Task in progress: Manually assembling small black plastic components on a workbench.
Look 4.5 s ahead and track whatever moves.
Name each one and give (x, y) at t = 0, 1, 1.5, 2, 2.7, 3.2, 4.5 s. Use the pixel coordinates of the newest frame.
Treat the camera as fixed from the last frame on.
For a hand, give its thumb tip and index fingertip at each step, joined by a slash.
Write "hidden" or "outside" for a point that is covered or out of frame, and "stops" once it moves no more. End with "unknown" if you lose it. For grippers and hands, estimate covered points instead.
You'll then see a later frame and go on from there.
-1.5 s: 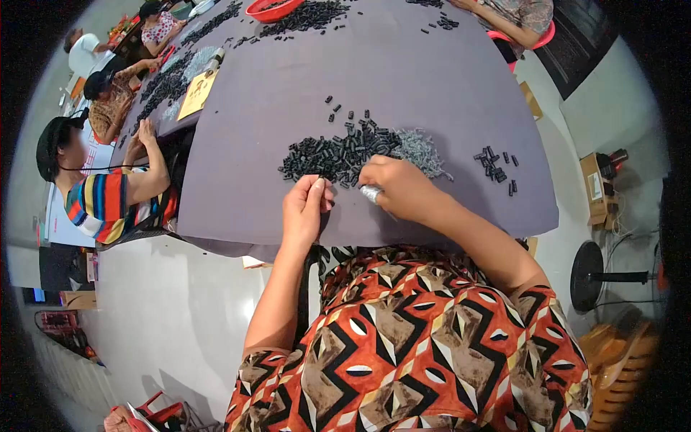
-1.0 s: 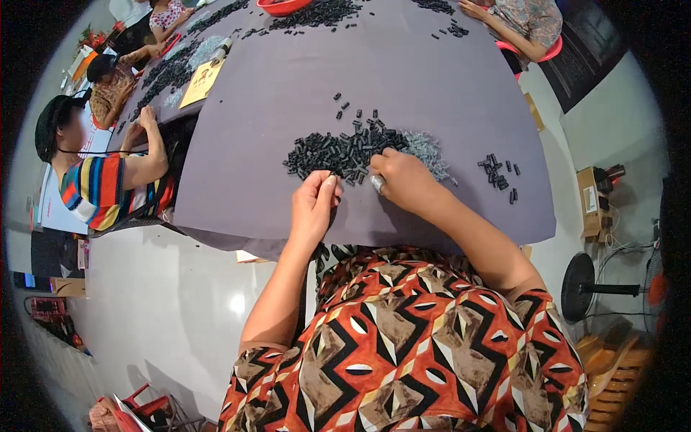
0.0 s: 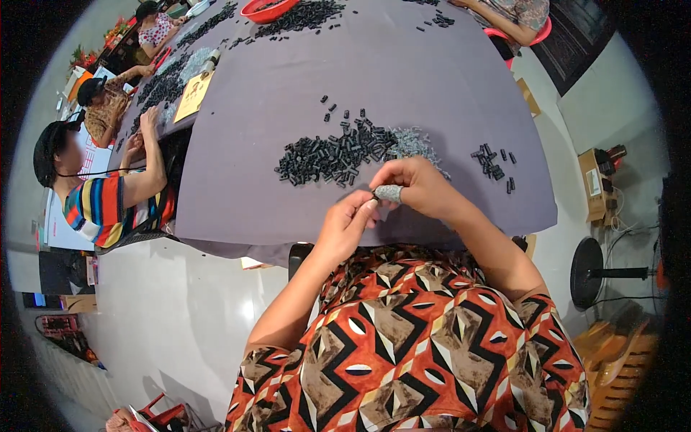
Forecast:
left hand: (372, 203)/(379, 207) (374, 199)/(384, 206) (377, 203)/(384, 202) (382, 207)/(389, 211) (320, 183)/(317, 178) (344, 195)/(341, 189) (349, 173)/(351, 166)
right hand: (379, 191)/(373, 190) (395, 204)/(377, 171) (383, 216)/(390, 199) (384, 217)/(391, 206) (487, 168)/(489, 148) (422, 192)/(422, 178) (395, 207)/(387, 195)

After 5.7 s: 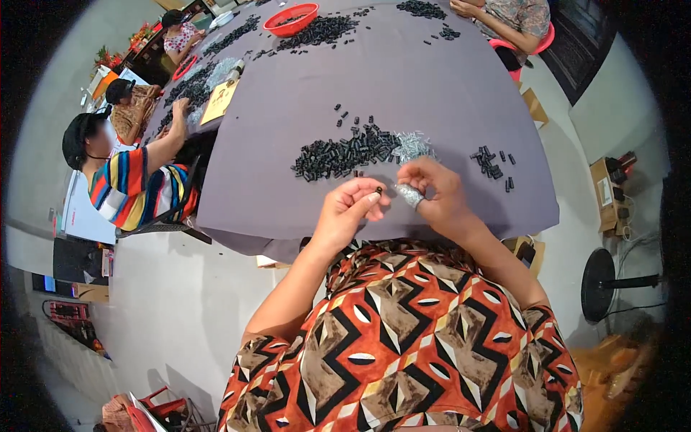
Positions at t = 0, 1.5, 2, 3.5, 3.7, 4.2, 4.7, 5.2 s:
small black plastic tube: (379, 190) hidden hidden (442, 168) (407, 172) (345, 182) (348, 184) (370, 191)
left hand: (373, 195)/(380, 186) (376, 233)/(379, 223) (370, 233)/(379, 224) (437, 171)/(442, 167) (376, 155)/(379, 148) (342, 184)/(345, 180) (346, 187)/(348, 183) (365, 193)/(369, 189)
right hand: (404, 191)/(403, 177) (390, 227)/(385, 212) (378, 227)/(373, 220) (334, 221)/(321, 210) (358, 214)/(349, 203) (370, 174)/(365, 167) (378, 170)/(374, 166) (385, 186)/(376, 181)

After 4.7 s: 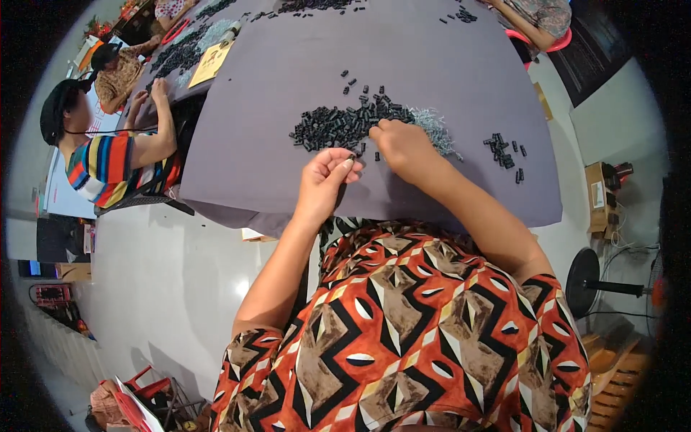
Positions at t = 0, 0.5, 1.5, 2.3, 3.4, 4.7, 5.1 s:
small black plastic tube: (352, 158) (377, 167) (387, 180) (387, 175) (391, 183) hidden hidden
left hand: (349, 161)/(352, 156) (372, 169)/(376, 164) (381, 181)/(387, 181) (382, 176)/(386, 174) (385, 182)/(391, 183) (360, 151)/(360, 143) (353, 157)/(360, 145)
right hand: (385, 144)/(381, 140) (394, 164)/(386, 157) (394, 180)/(392, 180) (399, 175)/(400, 171) (386, 197)/(397, 183) (500, 157)/(501, 138) (461, 162)/(463, 149)

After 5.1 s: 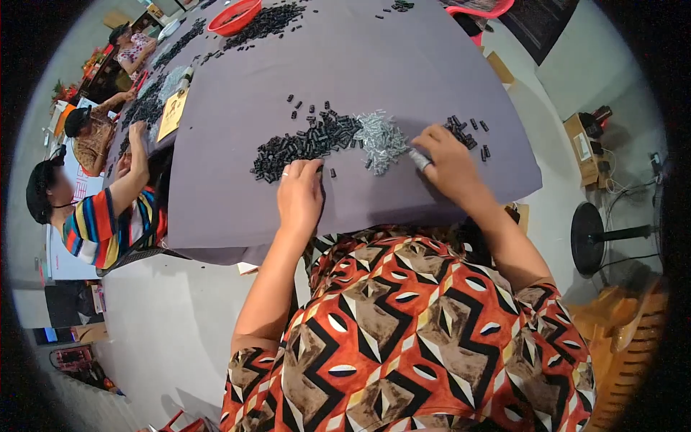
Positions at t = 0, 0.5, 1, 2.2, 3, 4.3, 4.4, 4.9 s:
right hand: (422, 156)/(420, 142) (427, 156)/(422, 147) (420, 167)/(412, 155) (416, 169)/(407, 154) (423, 173)/(412, 162) (389, 184)/(378, 172) (388, 181)/(377, 168) (388, 186)/(374, 174)

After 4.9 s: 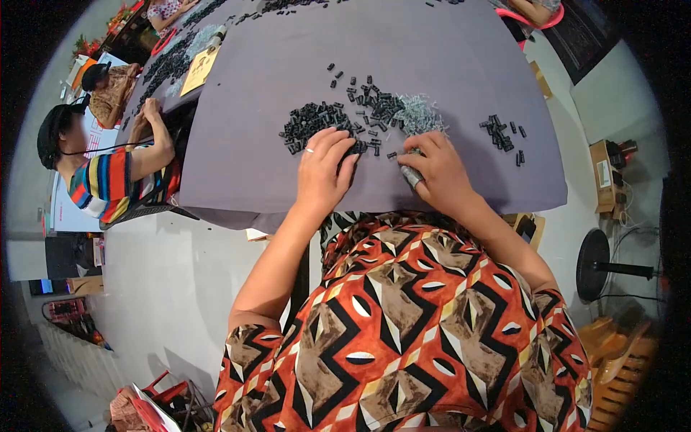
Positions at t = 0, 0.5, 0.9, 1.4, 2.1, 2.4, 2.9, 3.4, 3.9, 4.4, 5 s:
small black plastic tube: hidden hidden hidden (387, 169) (390, 171) (377, 163) (392, 176) (396, 186) (388, 168) (377, 167) (392, 175)
left hand: (354, 156)/(354, 141) (374, 141)/(373, 134) (369, 140)/(369, 134) (382, 173)/(387, 166) (381, 173)/(388, 166) (370, 160)/(378, 157) (384, 177)/(389, 172) (393, 188)/(401, 187) (380, 171)/(389, 173) (370, 168)/(376, 169) (382, 178)/(392, 177)
right hand: (419, 172)/(407, 158) (427, 161)/(419, 147) (409, 162)/(403, 149) (404, 170)/(402, 161) (405, 176)/(403, 170) (403, 177)/(401, 170) (405, 179)/(403, 170) (409, 190)/(402, 184) (411, 165)/(395, 150) (400, 155)/(389, 146) (399, 175)/(395, 171)

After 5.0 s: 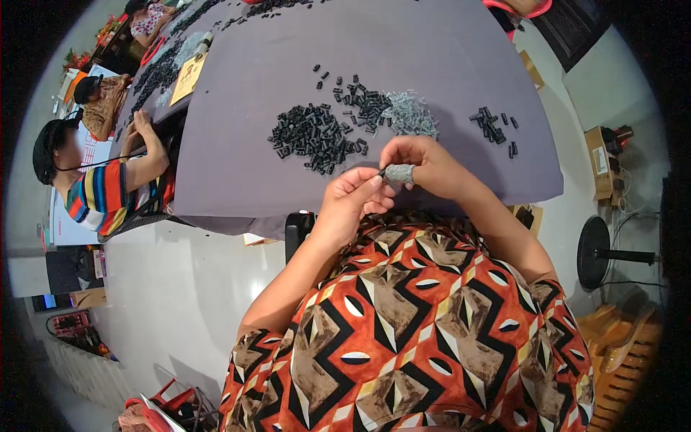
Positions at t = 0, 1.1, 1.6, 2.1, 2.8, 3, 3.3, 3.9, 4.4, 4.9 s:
left hand: (373, 177)/(383, 176) (381, 186)/(394, 191) (381, 185)/(390, 186) (380, 186)/(391, 189) (382, 184)/(390, 184) (378, 180)/(387, 177) (378, 184)/(386, 179) (384, 187)/(391, 185) (391, 190)/(398, 201) (336, 161)/(324, 163)
right hand: (389, 173)/(386, 169) (402, 188)/(394, 178) (399, 181)/(386, 171) (402, 184)/(393, 173) (394, 187)/(394, 171) (401, 192)/(397, 164) (396, 196)/(391, 172) (394, 198)/(390, 177) (391, 203)/(396, 191) (462, 140)/(470, 134)

